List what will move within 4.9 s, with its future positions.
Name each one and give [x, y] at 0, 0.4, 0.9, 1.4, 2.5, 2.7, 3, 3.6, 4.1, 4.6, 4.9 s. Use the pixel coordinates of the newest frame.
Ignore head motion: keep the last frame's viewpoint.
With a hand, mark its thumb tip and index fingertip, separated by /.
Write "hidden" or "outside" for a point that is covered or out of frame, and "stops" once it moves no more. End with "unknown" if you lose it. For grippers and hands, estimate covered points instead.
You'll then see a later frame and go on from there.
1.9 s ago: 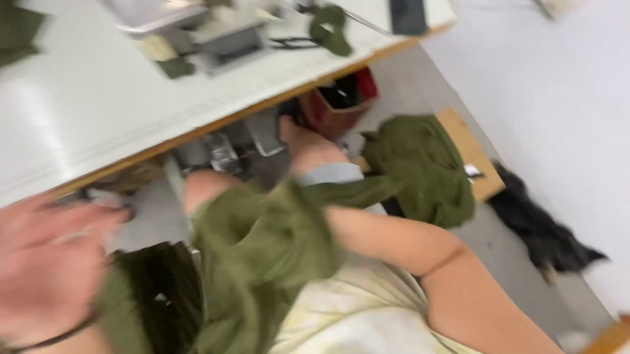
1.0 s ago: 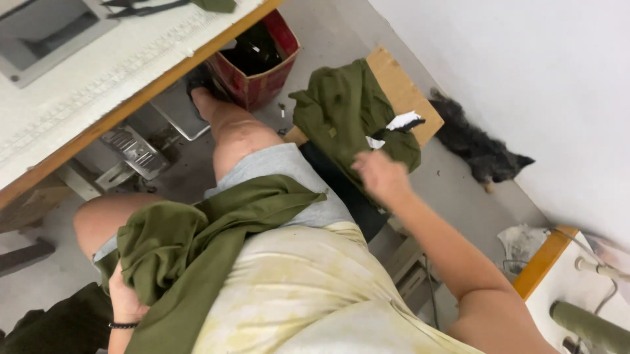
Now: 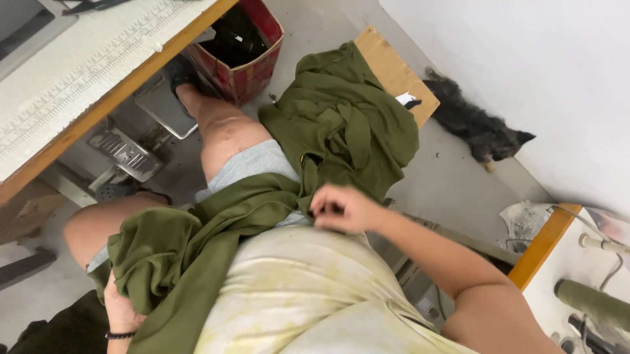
olive green shirt with white label: [182, 256] [186, 256] [184, 258] [129, 268] [123, 274] [137, 275] [152, 282] [84, 279] [76, 286] stops
olive green fabric band: hidden hidden hidden [374, 69] [365, 119] [360, 87] [354, 90] [210, 169] [195, 187] [179, 177] [187, 174]
left hand: [138, 274]/[125, 251] [146, 280]/[121, 251] [153, 286]/[115, 252] [54, 309]/[53, 315] [34, 280]/[98, 336] [68, 286]/[53, 308] [138, 231]/[123, 211] [187, 203]/[185, 187] [183, 207]/[168, 193] [196, 213]/[170, 211] [176, 210]/[174, 213]
right hand: [320, 208]/[313, 199] [376, 128]/[382, 121] [318, 119]/[322, 101] [366, 61]/[377, 64] [344, 114]/[333, 100] [376, 73]/[373, 77] [376, 61]/[365, 67] [215, 150]/[202, 149] [196, 170]/[182, 166] [176, 196]/[176, 174] [179, 194]/[183, 173]

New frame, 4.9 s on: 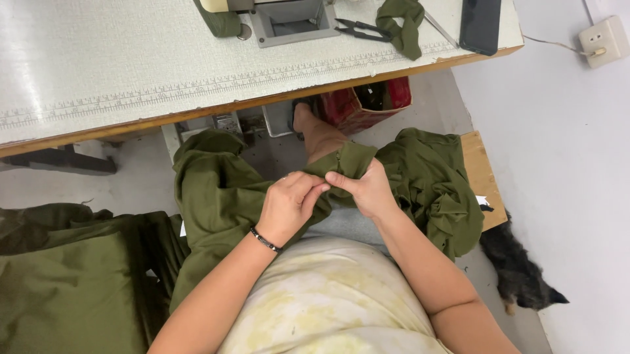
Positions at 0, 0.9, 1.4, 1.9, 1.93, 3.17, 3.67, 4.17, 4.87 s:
olive green shirt with white label: [222, 202] [222, 204] [221, 207] [221, 209] [220, 209] outside [173, 26] [188, 15] outside
olive green fabric band: [346, 165] [326, 198] [307, 207] [310, 205] [310, 205] [298, 10] hidden hidden [311, 96]
left hand: [327, 186]/[322, 187] [298, 192]/[296, 193] [290, 189]/[302, 194] [295, 188]/[308, 195] [296, 188]/[308, 195] unknown
right hand: [326, 176]/[337, 163] [330, 190]/[335, 172] [321, 192]/[318, 182] [321, 170]/[324, 158] [321, 169]/[323, 158] unknown

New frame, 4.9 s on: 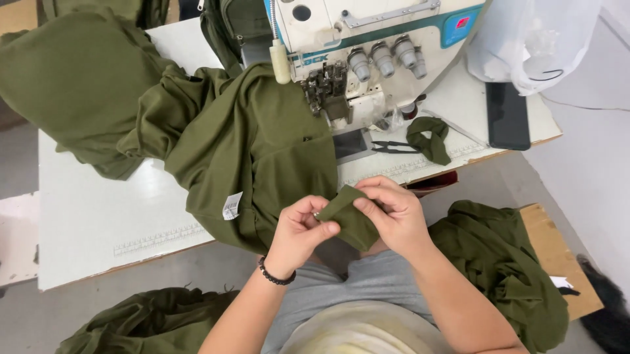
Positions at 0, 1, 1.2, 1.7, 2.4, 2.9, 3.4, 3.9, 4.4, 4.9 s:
olive green shirt with white label: [241, 152] [261, 166] [264, 160] [257, 158] [256, 166] [252, 138] [256, 135] [252, 135] [262, 132] [264, 133]
olive green fabric band: [348, 214] [203, 133] [204, 107] [205, 116] [203, 113] [213, 115] [219, 110] [216, 114] [224, 117] [231, 118]
left hand: [339, 223]/[333, 211] [86, 121]/[115, 75] [258, 151]/[289, 119] [307, 131]/[311, 126] [313, 148]/[314, 144] [323, 154]/[318, 159] [315, 172]/[318, 172] [317, 162]/[316, 156] [328, 165]/[322, 167] [316, 173]/[323, 176]
right hand: [353, 200]/[353, 199] [326, 190]/[323, 174] [300, 169]/[306, 155] [312, 176]/[324, 176] [327, 159]/[335, 142] [334, 161]/[345, 153] [335, 166]/[344, 167] [333, 170]/[349, 163] [341, 170]/[349, 157] [336, 173]/[332, 165]

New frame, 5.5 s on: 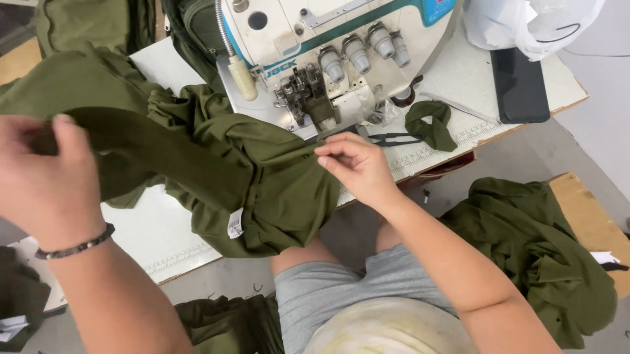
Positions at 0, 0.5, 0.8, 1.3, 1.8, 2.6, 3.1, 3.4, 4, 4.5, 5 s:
olive green shirt with white label: [251, 182] [233, 167] [229, 169] [221, 165] [224, 164] [215, 160] [214, 162] [216, 162] [213, 161] [212, 164] [204, 165]
olive green fabric band: [172, 155] [233, 182] hidden hidden hidden hidden hidden hidden hidden hidden hidden
left hand: [90, 120]/[82, 132] [296, 195]/[313, 170] [310, 193]/[313, 169] [296, 187]/[299, 180] [301, 198]/[304, 194] [288, 210]/[295, 209] [284, 216]/[295, 210] [296, 199]/[295, 200] [308, 199]/[306, 199] [309, 190]/[306, 194] [303, 193]/[286, 191]
right hand: [320, 162]/[315, 154] [316, 182]/[318, 167] [311, 190]/[311, 176] [318, 182]/[308, 173] [316, 180]/[316, 167] [311, 205]/[326, 199] [314, 209]/[325, 209] [310, 209]/[331, 204] [326, 205]/[317, 211] [326, 206]/[323, 205] [330, 199]/[320, 198]

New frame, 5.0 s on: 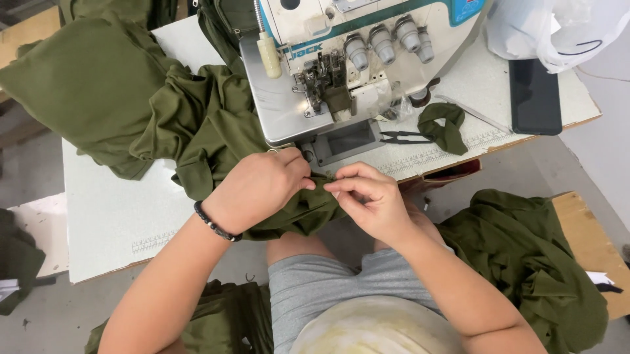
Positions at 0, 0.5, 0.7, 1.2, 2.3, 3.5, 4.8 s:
olive green shirt with white label: [219, 143] [223, 142] [225, 143] [239, 157] [253, 135] [247, 142] [246, 141]
left hand: [314, 180]/[296, 178] [307, 176]/[297, 177] [306, 170]/[295, 173] [295, 125]/[292, 125] [294, 154]/[283, 145] [309, 169]/[299, 173] [308, 112]/[309, 110]
right hand: [338, 190]/[329, 188] [339, 186]/[330, 180] [341, 179]/[333, 173] [325, 141]/[316, 133] [323, 155]/[333, 143] [322, 152]/[329, 157] [325, 148]/[335, 155]

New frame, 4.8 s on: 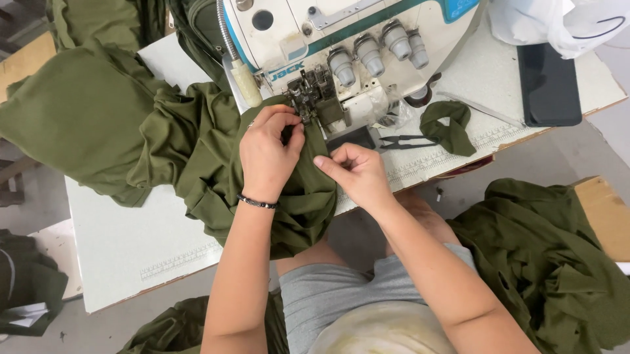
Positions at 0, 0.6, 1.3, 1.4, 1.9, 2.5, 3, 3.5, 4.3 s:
olive green shirt with white label: [236, 162] [235, 161] [227, 163] [226, 165] [221, 170] [223, 165] [209, 173] [238, 173] [248, 167]
olive green fabric band: hidden hidden hidden hidden hidden hidden hidden [269, 210] [244, 227]
left hand: [298, 127]/[299, 124] [298, 127]/[298, 129] [291, 114]/[292, 115] [291, 111]/[292, 114] [282, 113]/[277, 114] [264, 72]/[263, 78] [255, 151]/[247, 153] [232, 223]/[230, 204] [224, 213]/[225, 206]
right hand: [320, 161]/[331, 167] [323, 159]/[320, 151] [317, 155]/[316, 147] [314, 157]/[312, 150] [319, 147]/[316, 137] [283, 118]/[300, 101] [287, 161]/[285, 147] [307, 212]/[308, 207] [281, 263]/[277, 235]

